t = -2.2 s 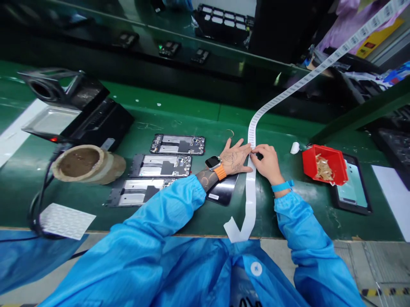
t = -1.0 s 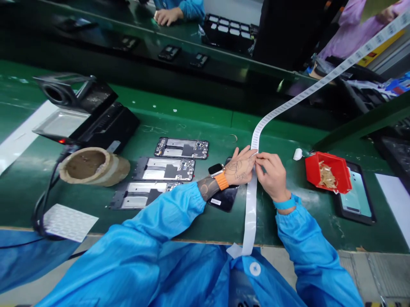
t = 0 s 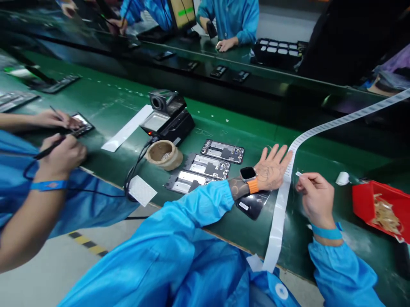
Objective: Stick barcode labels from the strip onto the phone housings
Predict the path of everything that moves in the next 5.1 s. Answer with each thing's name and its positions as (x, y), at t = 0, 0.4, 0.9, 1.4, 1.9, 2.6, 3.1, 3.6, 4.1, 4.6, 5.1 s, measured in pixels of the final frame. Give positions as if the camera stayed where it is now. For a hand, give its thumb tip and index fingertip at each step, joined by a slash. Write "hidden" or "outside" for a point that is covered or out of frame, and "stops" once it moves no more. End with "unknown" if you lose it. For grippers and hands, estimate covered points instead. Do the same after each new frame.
black phone housing with screen: (222, 152) (233, 155) (240, 131) (262, 179) (252, 173) stops
small barcode label: (299, 174) (290, 178) (293, 175) (294, 176) (265, 193) (272, 196) (271, 196) (271, 194) (277, 184) (276, 183) (268, 180)
left hand: (278, 177)/(289, 153) (234, 165)/(242, 146) (248, 136)/(251, 116) (252, 151)/(275, 158) (239, 146)/(270, 152) (242, 147)/(271, 154) (242, 147)/(272, 156) (241, 145)/(271, 150) (242, 148)/(271, 155) (241, 148)/(270, 157) (241, 148)/(266, 154)
right hand: (299, 178)/(299, 180) (292, 177)/(288, 180) (294, 176)/(290, 180) (298, 179)/(295, 181) (269, 191)/(268, 195) (274, 194)/(272, 199) (274, 194)/(272, 199) (275, 192)/(274, 198) (275, 192)/(276, 186) (275, 192)/(275, 185) (259, 201)/(267, 178)

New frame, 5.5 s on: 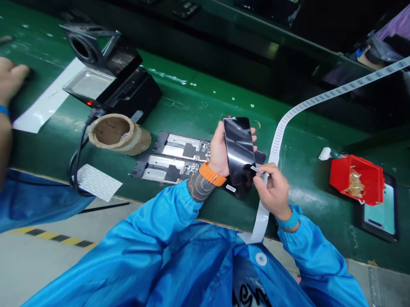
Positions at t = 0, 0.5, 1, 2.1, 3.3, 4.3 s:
black phone housing with screen: (240, 151) (246, 148) (247, 149) (253, 153) (260, 166) (256, 163)
small barcode label: (256, 170) (241, 183) (241, 183) hidden hidden hidden
left hand: (222, 121)/(251, 122) (229, 121)/(258, 124) (228, 122)/(257, 125) (249, 128)/(264, 133) (260, 139)/(277, 145) (248, 138)/(273, 145)
right hand: (253, 176)/(253, 172) (241, 183)/(244, 189) (239, 180)/(245, 188) (257, 171)/(256, 161) (265, 163)/(275, 176) (261, 167)/(269, 176)

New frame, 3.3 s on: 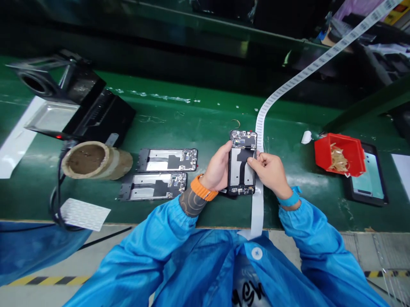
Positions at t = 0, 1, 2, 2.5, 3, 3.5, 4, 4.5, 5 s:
black phone housing with screen: (243, 163) (239, 161) (224, 153) (211, 144) (216, 149) (226, 153) (232, 161) (235, 161) (235, 164)
small white folded wipe: (306, 137) (306, 137) (306, 137) (306, 137) (307, 136) (272, 134) (252, 155) (260, 152) (256, 159)
left hand: (236, 138)/(254, 140) (226, 138)/(251, 140) (205, 124)/(232, 128) (194, 122)/(218, 117) (201, 126)/(224, 122) (217, 131)/(237, 134) (223, 138)/(249, 146) (231, 151)/(251, 147) (229, 140)/(251, 155)
right hand: (248, 159)/(261, 169) (245, 164)/(255, 170) (263, 150)/(261, 141) (266, 147)/(263, 137) (293, 142)/(300, 134) (272, 147)/(265, 142) (257, 163)/(247, 160) (267, 155)/(267, 148) (260, 160)/(253, 157)

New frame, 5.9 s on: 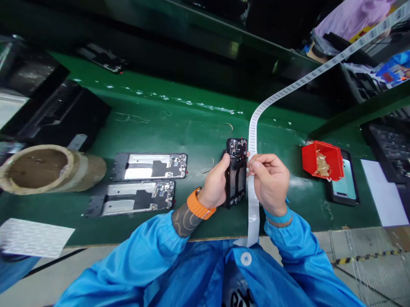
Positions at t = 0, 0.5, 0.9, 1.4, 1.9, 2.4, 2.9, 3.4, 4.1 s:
black phone housing with screen: (236, 172) (237, 161) (236, 158) (235, 158) (233, 157) (231, 157) (231, 157) (224, 152) (237, 155)
left hand: (232, 150)/(249, 156) (229, 156)/(221, 138) (232, 158)/(217, 136) (233, 158)/(214, 137) (231, 157)/(213, 138) (232, 159)/(213, 137) (232, 159)/(213, 137) (231, 162)/(211, 137) (242, 186)/(234, 136)
right hand: (251, 161)/(255, 163) (238, 165)/(241, 167) (239, 165)/(242, 169) (238, 165)/(242, 168) (240, 166)/(241, 167) (239, 166)/(242, 167) (239, 167)/(241, 168) (239, 167)/(254, 157) (241, 179)/(247, 186)

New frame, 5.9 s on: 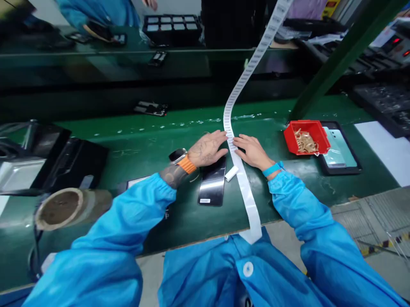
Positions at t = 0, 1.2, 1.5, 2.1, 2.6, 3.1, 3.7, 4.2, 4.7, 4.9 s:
black phone housing with screen: (151, 108) (151, 108) (168, 107) (160, 99) (190, 162) (196, 158) (199, 162) (217, 175) stops
small barcode label: hidden (241, 143) (240, 141) (241, 140) (196, 188) (187, 192) hidden hidden hidden hidden
left hand: (228, 153)/(230, 140) (194, 124)/(194, 105) (168, 113)/(168, 96) (169, 96)/(161, 99) (163, 154)/(188, 148) (159, 153)/(190, 148) (171, 152)/(178, 156) (181, 154)/(206, 153) (198, 180)/(204, 153) (198, 174)/(204, 154)
right hand: (237, 151)/(232, 143) (243, 144)/(243, 146) (242, 141)/(241, 144) (243, 141)/(243, 143) (202, 177)/(205, 176) (190, 188)/(194, 189) (196, 182)/(197, 166) (207, 171)/(221, 176) (209, 161)/(224, 175) (209, 163)/(222, 174)

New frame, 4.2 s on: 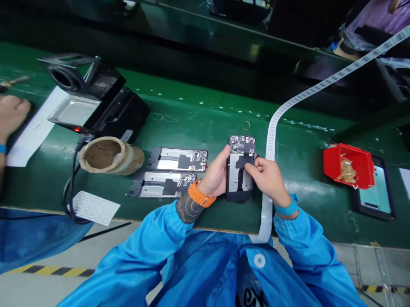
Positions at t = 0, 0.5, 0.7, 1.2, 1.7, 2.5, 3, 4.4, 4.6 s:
black phone housing with screen: (241, 169) (240, 171) (239, 171) (241, 171) (244, 177) (230, 82) (222, 34) stops
left hand: (233, 142)/(252, 148) (242, 174)/(249, 147) (240, 167)/(248, 148) (220, 138)/(234, 139) (234, 152)/(232, 159) unknown
right hand: (244, 165)/(255, 175) (251, 157)/(259, 175) (251, 158)/(258, 173) (253, 167)/(251, 166) (254, 175)/(248, 170) (287, 155)/(281, 160) (284, 155)/(281, 156) (271, 153)/(266, 148) (271, 152)/(267, 147)

